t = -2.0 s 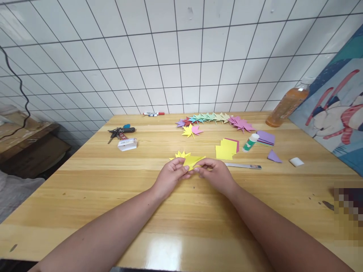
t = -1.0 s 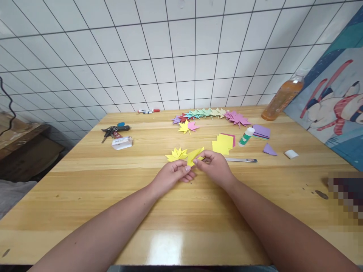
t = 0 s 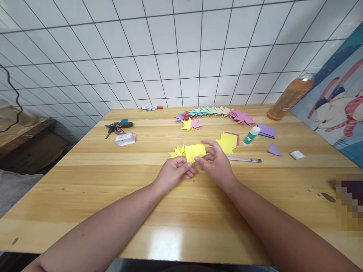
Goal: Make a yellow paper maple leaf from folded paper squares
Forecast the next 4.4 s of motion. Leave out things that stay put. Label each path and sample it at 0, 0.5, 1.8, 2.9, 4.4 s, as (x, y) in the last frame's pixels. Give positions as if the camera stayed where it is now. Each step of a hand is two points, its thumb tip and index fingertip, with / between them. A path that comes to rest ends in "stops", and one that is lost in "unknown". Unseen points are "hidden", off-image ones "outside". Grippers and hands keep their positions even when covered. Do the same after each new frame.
folded yellow paper square: (195, 153) (197, 154) (199, 157) (200, 157) (199, 168)
right hand: (196, 158)/(201, 144) (192, 164)/(193, 162) (199, 159)/(199, 150) (199, 161)/(198, 151) (203, 163)/(196, 166)

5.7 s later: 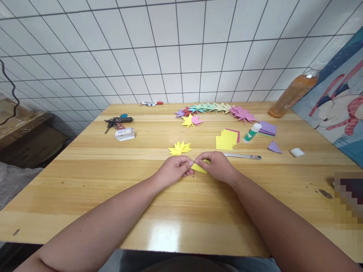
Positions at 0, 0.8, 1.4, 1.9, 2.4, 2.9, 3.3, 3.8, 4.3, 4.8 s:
folded yellow paper square: (199, 168) (200, 167) (200, 168) (199, 153) (193, 154) (192, 160) (194, 165) (193, 167) (195, 169) (196, 170)
left hand: (196, 163)/(196, 169) (195, 165)/(194, 167) (194, 165)/(193, 170) (192, 157)/(191, 161) (194, 160)/(190, 163) (195, 162)/(191, 161) (194, 161)/(190, 157) (192, 155)/(191, 161) (195, 160)/(193, 164) (195, 164)/(194, 164)
right hand: (197, 161)/(195, 165) (197, 161)/(195, 163) (199, 161)/(200, 164) (196, 156)/(199, 155) (194, 158)/(196, 157) (194, 159)/(195, 158) (195, 159)/(195, 156) (196, 160)/(194, 162) (196, 159)/(197, 164) (196, 160)/(197, 164)

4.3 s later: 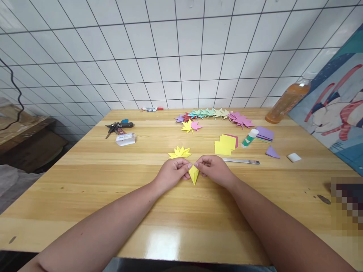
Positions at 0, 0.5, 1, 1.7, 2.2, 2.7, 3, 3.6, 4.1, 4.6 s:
folded yellow paper square: (194, 174) (196, 175) (193, 173) (193, 163) (191, 166) (190, 170) (190, 172) (192, 173) stops
left hand: (194, 166)/(192, 170) (194, 169)/(193, 169) (193, 167)/(191, 168) (194, 169)/(190, 170) (192, 163)/(190, 156) (184, 176)/(194, 162) (184, 177)/(192, 158) (192, 161)/(190, 169) (190, 160)/(190, 168) (194, 166)/(192, 167)
right hand: (195, 165)/(196, 169) (196, 166)/(196, 169) (196, 165)/(197, 169) (194, 170)/(190, 156) (194, 166)/(192, 169) (195, 169)/(186, 156) (199, 166)/(191, 170) (202, 166)/(195, 168) (196, 166)/(195, 167) (197, 165)/(197, 166)

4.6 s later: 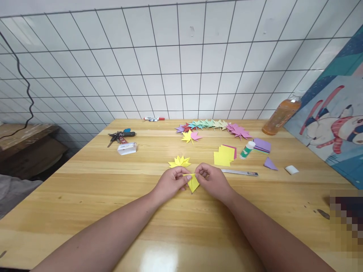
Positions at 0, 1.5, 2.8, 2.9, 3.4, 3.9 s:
folded yellow paper square: (193, 183) (193, 173) (190, 173) (191, 169) (189, 171) (194, 182)
left hand: (194, 177)/(191, 177) (189, 171)/(190, 176) (189, 169)/(188, 175) (190, 171)/(188, 175) (190, 174)/(189, 170) (194, 177)/(190, 181)
right hand: (197, 176)/(196, 177) (197, 167)/(199, 177) (194, 176)/(199, 181) stops

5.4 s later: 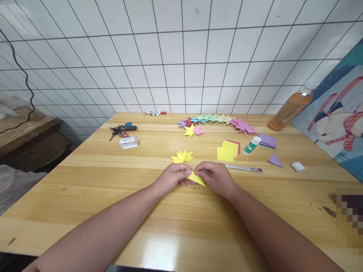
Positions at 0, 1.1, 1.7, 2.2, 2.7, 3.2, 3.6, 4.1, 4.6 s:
folded yellow paper square: (196, 178) (199, 178) (198, 181) (198, 172) (196, 171) (194, 165) (194, 161) stops
left hand: (195, 171)/(194, 178) (196, 173)/(194, 180) (196, 179)/(193, 187) (194, 173)/(193, 178) (195, 172)/(192, 176) (192, 168)/(189, 173) (194, 169)/(192, 174) (195, 170)/(193, 175) (196, 170)/(195, 173)
right hand: (198, 172)/(195, 173) (197, 170)/(201, 177) (197, 174)/(197, 179) (195, 171)/(198, 172) (199, 170)/(196, 159) (198, 172)/(192, 173) (194, 168)/(195, 167) (195, 167)/(198, 167) (195, 166)/(199, 156)

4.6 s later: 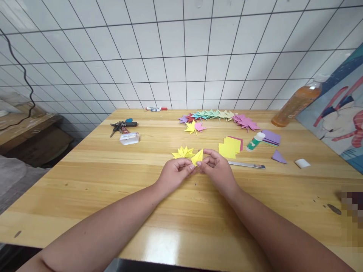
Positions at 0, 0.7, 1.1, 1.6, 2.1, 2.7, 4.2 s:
folded yellow paper square: (197, 158) (197, 160) (196, 160) (199, 167) (198, 168) (198, 166) (190, 161)
left hand: (197, 166)/(196, 169) (199, 169)/(197, 175) (197, 169)/(194, 176) (200, 175)/(196, 182) (193, 169)/(195, 172) (193, 167)/(194, 169) (198, 170)/(195, 163)
right hand: (196, 162)/(200, 153) (197, 164)/(197, 152) (197, 164)/(196, 152) (198, 168)/(196, 153) (196, 167)/(198, 168) (199, 171)/(195, 169) (201, 165)/(195, 165)

